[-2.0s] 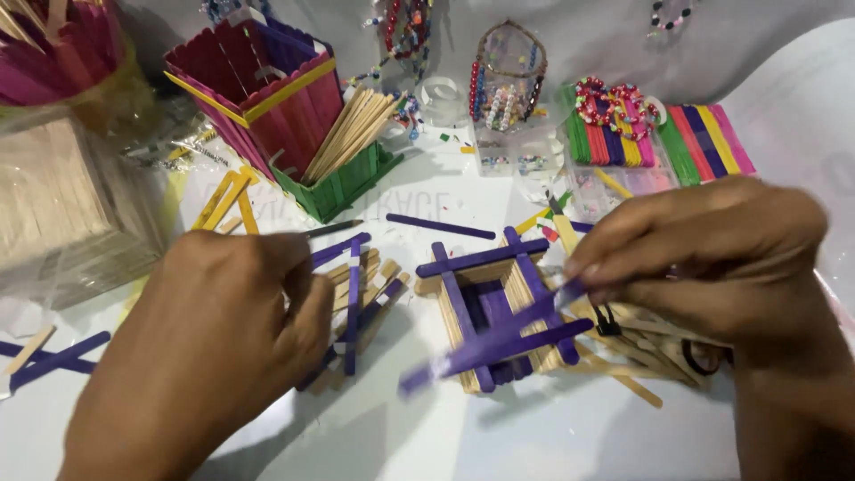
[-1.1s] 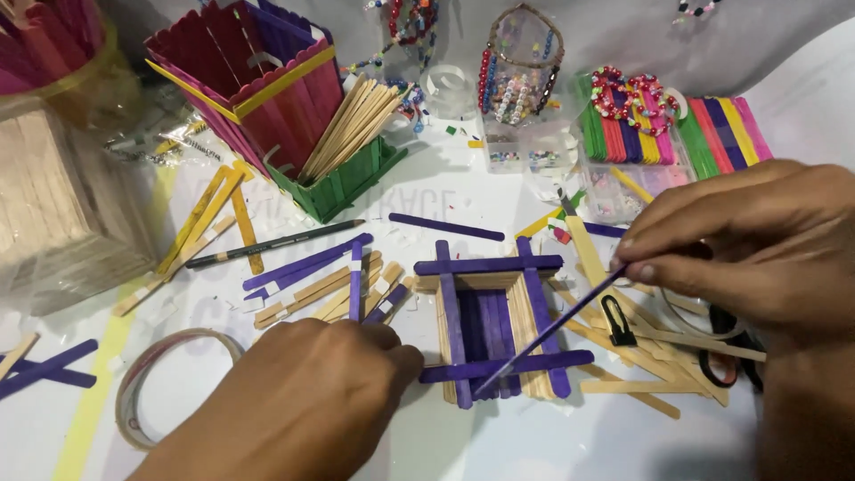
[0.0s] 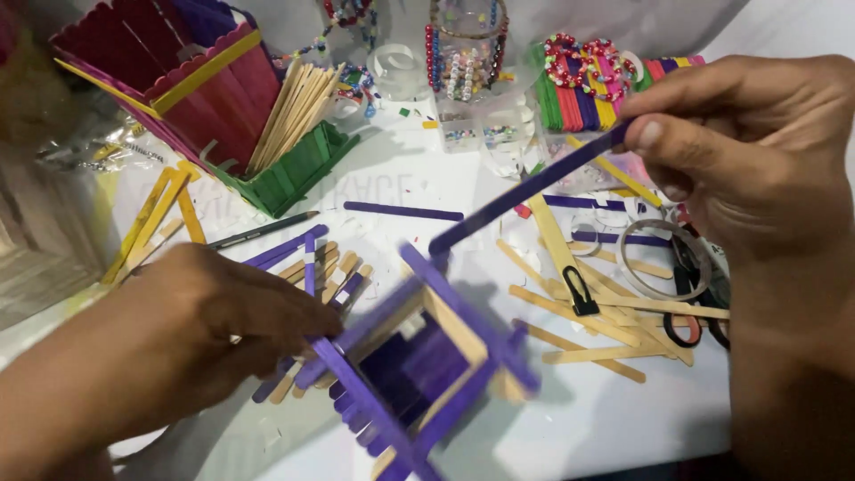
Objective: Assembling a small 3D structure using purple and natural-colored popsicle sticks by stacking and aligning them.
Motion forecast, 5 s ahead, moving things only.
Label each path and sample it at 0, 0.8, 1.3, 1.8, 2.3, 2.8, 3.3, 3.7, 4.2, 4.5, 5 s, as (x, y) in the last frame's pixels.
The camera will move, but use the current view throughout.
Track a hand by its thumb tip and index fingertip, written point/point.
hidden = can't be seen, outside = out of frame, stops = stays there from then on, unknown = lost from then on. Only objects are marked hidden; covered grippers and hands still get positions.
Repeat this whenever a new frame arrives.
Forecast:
purple and natural popsicle stick box structure: (414, 367) (437, 370) (432, 371) (437, 364) (438, 362) (439, 360) (432, 352) (430, 350) stops
purple popsicle stick with tape: (532, 187) (456, 318) (432, 301) (426, 310) (425, 310) (427, 307) (426, 294) stops
left hand: (296, 343)/(341, 344) (289, 309)/(385, 262) (344, 350)/(294, 376) (363, 367)/(290, 404) (355, 359)/(291, 391) (359, 345)/(301, 384) (358, 320)/(320, 348) (358, 326)/(319, 353) (312, 324)/(296, 340) (357, 318)/(308, 350) (354, 313)/(317, 344)
right hand: (627, 121)/(630, 100) (524, 263)/(514, 236) (508, 281)/(497, 251) (486, 281)/(473, 274) (488, 285)/(479, 272) (496, 289)/(477, 277) (494, 286)/(487, 277) (509, 289)/(493, 275) (498, 283)/(493, 276) (498, 284)/(493, 276) (504, 291)/(501, 284)

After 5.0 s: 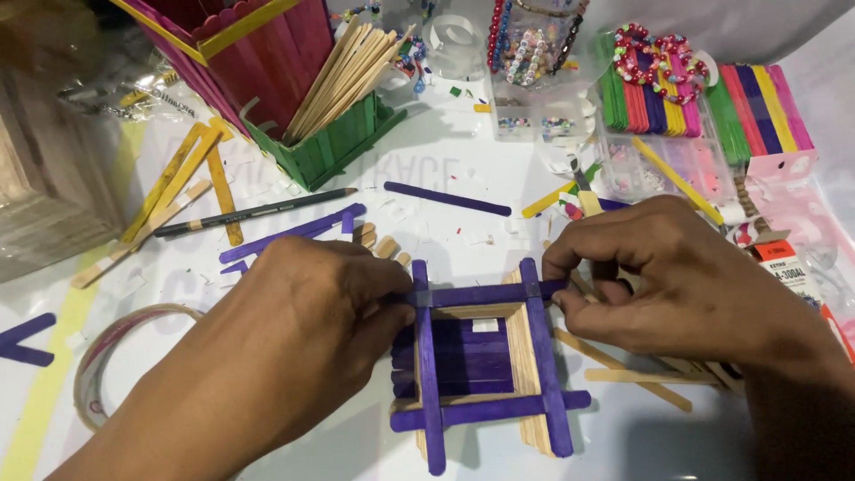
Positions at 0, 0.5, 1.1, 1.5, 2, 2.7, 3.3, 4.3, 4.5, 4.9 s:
purple popsicle stick with tape: (478, 294) (478, 296) (455, 301) (473, 294) stops
purple popsicle stick with tape: (347, 227) (347, 227) (347, 227) (347, 227) (347, 227) (347, 227) (347, 227) (337, 266) (368, 231) (415, 218)
left hand: (396, 309)/(356, 340) (404, 313)/(360, 338) (401, 316)/(366, 331) (365, 307)/(351, 333) (355, 288)/(296, 292) (325, 243)/(285, 279) (218, 255)/(231, 259) (315, 292)/(288, 306) (371, 241)/(348, 264) (401, 214)/(390, 230)
right hand: (562, 303)/(562, 296) (561, 303)/(560, 293) (473, 318)/(458, 312) (559, 263)/(544, 229) (586, 316)/(551, 273) (565, 281)/(539, 261) (553, 218)/(555, 182) (559, 232)/(555, 193) (572, 218)/(574, 179) (496, 347)/(491, 302)

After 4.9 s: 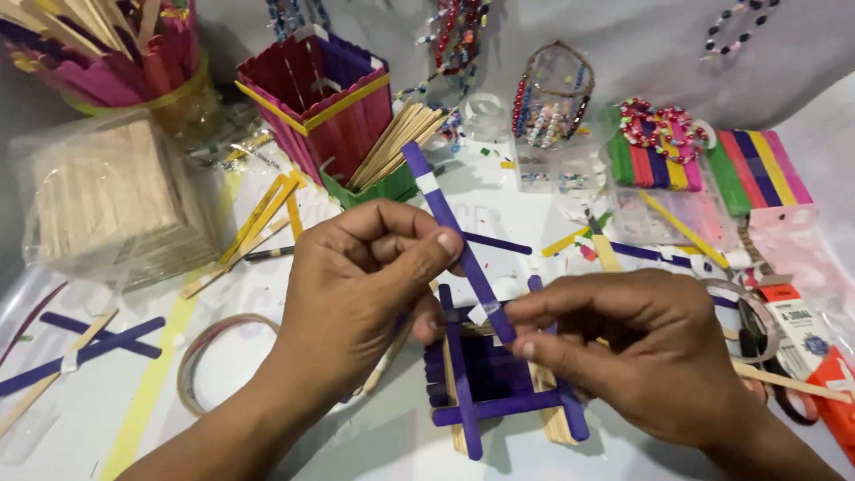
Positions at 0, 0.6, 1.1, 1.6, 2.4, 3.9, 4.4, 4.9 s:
purple popsicle stick with tape: (458, 243) (472, 247) (490, 237) (521, 207) (506, 399) (531, 407) (531, 382) (476, 384)
cream-handled craft knife: (607, 257) (607, 257) (607, 257) (607, 257) (607, 257) (607, 257) (607, 257) (617, 276)
left hand: (451, 236)/(442, 249) (515, 322)/(507, 328) (498, 312)/(500, 324) (405, 252)/(407, 261) (517, 391)/(546, 413) (509, 428)/(521, 417) (504, 396)/(516, 396) (495, 367)/(500, 349)
right hand: (518, 346)/(515, 311) (538, 326)/(545, 303) (554, 306)/(556, 306) (565, 296)/(570, 307) (585, 349)/(566, 333) (573, 409)/(558, 383) (550, 384)/(536, 350) (588, 302)/(584, 252)

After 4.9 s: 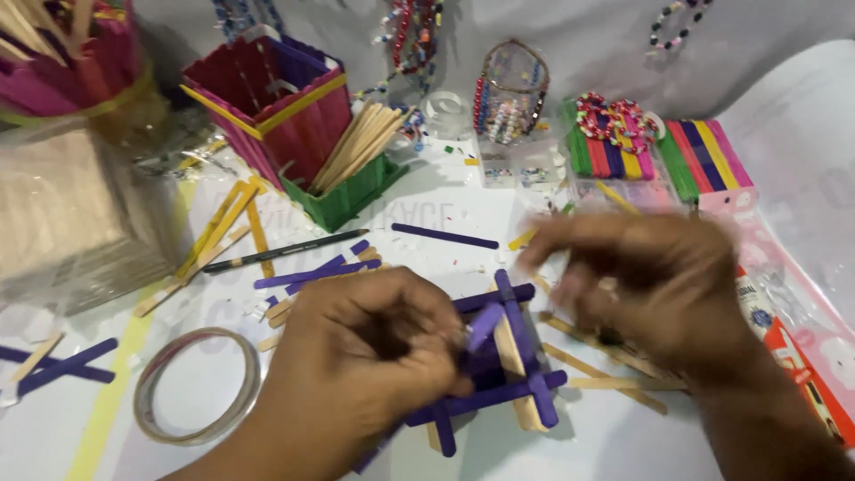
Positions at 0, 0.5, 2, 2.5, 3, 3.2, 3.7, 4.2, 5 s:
purple popsicle stick with tape: (434, 381) (401, 296) (418, 293) (432, 296) (438, 296) (439, 296) (451, 299) (453, 303) (447, 298)
cream-handled craft knife: (573, 259) (581, 275) (568, 291) (540, 318) (544, 325) (550, 321) (542, 330) (531, 344) (531, 342)
left hand: (454, 363)/(458, 344) (410, 262)/(410, 272) (426, 267)/(423, 266) (430, 274)/(433, 274) (440, 277)/(443, 282) (434, 278)/(437, 278) (443, 291)/(443, 293) (441, 300)/(445, 302) (438, 289)/(442, 292)
right hand: (544, 292)/(536, 243) (561, 279)/(575, 237) (539, 300)/(528, 234) (519, 318)/(471, 293) (496, 297)/(484, 336) (494, 301)/(480, 331) (487, 314)/(471, 303) (477, 314)/(467, 318) (476, 317)/(457, 327)

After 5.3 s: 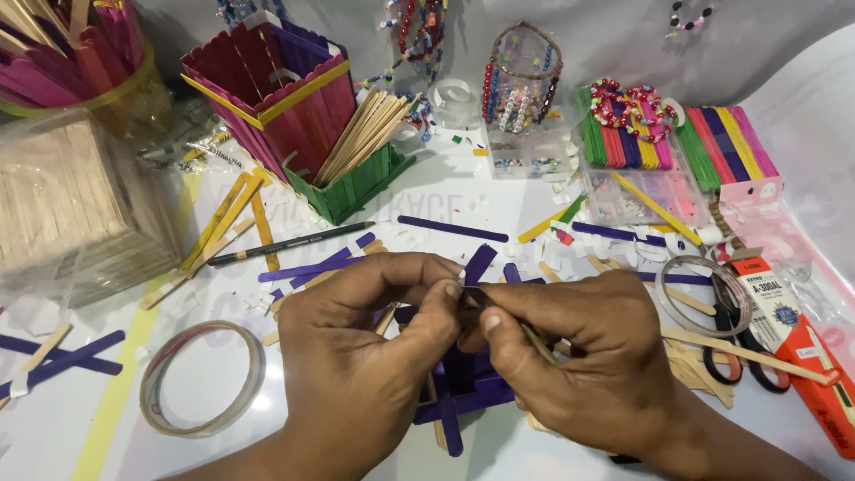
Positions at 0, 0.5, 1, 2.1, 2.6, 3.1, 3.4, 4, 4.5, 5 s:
purple popsicle stick with tape: (460, 297) (460, 296) (460, 298) (464, 296) (463, 295) (462, 294) (466, 297) (434, 324) (446, 379) (451, 401)
cream-handled craft knife: (541, 345) (541, 342) (537, 340) (537, 347) (537, 345) (539, 344) (539, 345) (539, 318) (555, 352) (576, 342)
left hand: (450, 288)/(453, 292) (447, 284)/(454, 284) (449, 286)/(456, 296) (456, 287)/(459, 291) (454, 288)/(461, 288) (450, 285)/(454, 285) (453, 290)/(460, 286) (448, 286)/(450, 287) (451, 369)/(467, 376) (453, 386)/(462, 389)
right hand: (484, 312)/(469, 314) (488, 310)/(465, 303) (486, 306)/(470, 310) (485, 311)/(473, 316) (488, 312)/(474, 305) (492, 316)/(466, 323) (487, 308)/(474, 313) (517, 326)/(484, 292) (550, 359)/(545, 339) (511, 380)/(478, 360)

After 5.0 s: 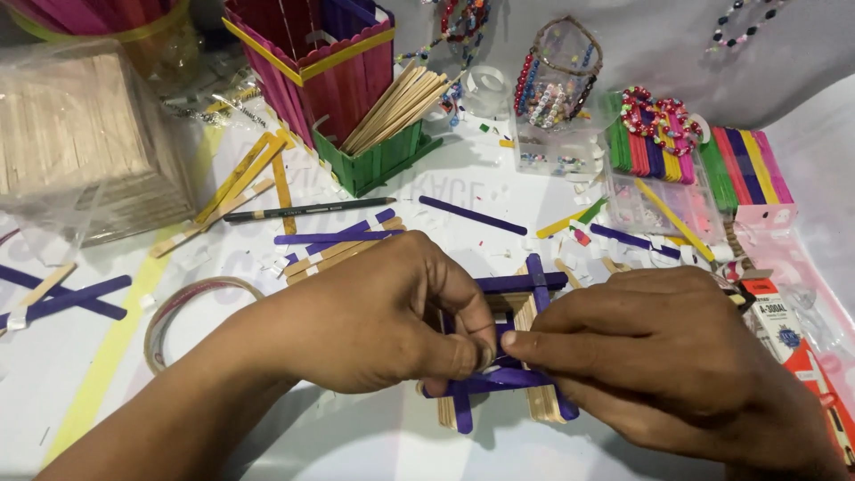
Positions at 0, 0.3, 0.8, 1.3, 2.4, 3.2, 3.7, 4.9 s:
purple popsicle stick with tape: (474, 382) (472, 383) (467, 387) (474, 383) (485, 380) (491, 379) (484, 377) (509, 369)
cream-handled craft knife: (605, 337) (630, 329) (621, 333) (600, 351) (600, 350) (633, 342) (644, 335) (672, 346)
left hand: (478, 367)/(486, 372) (470, 370)/(477, 381) (482, 368)/(490, 374) (487, 368)/(516, 335) (474, 381)/(477, 398) (472, 388)/(470, 391) (470, 366)/(487, 372) (484, 376)/(489, 384)
right hand: (538, 367)/(509, 343) (533, 376)/(508, 346) (533, 378)/(511, 353) (538, 357)/(526, 320) (563, 348)/(517, 308) (533, 376)/(521, 355) (555, 384)/(524, 354) (566, 388)/(539, 369)

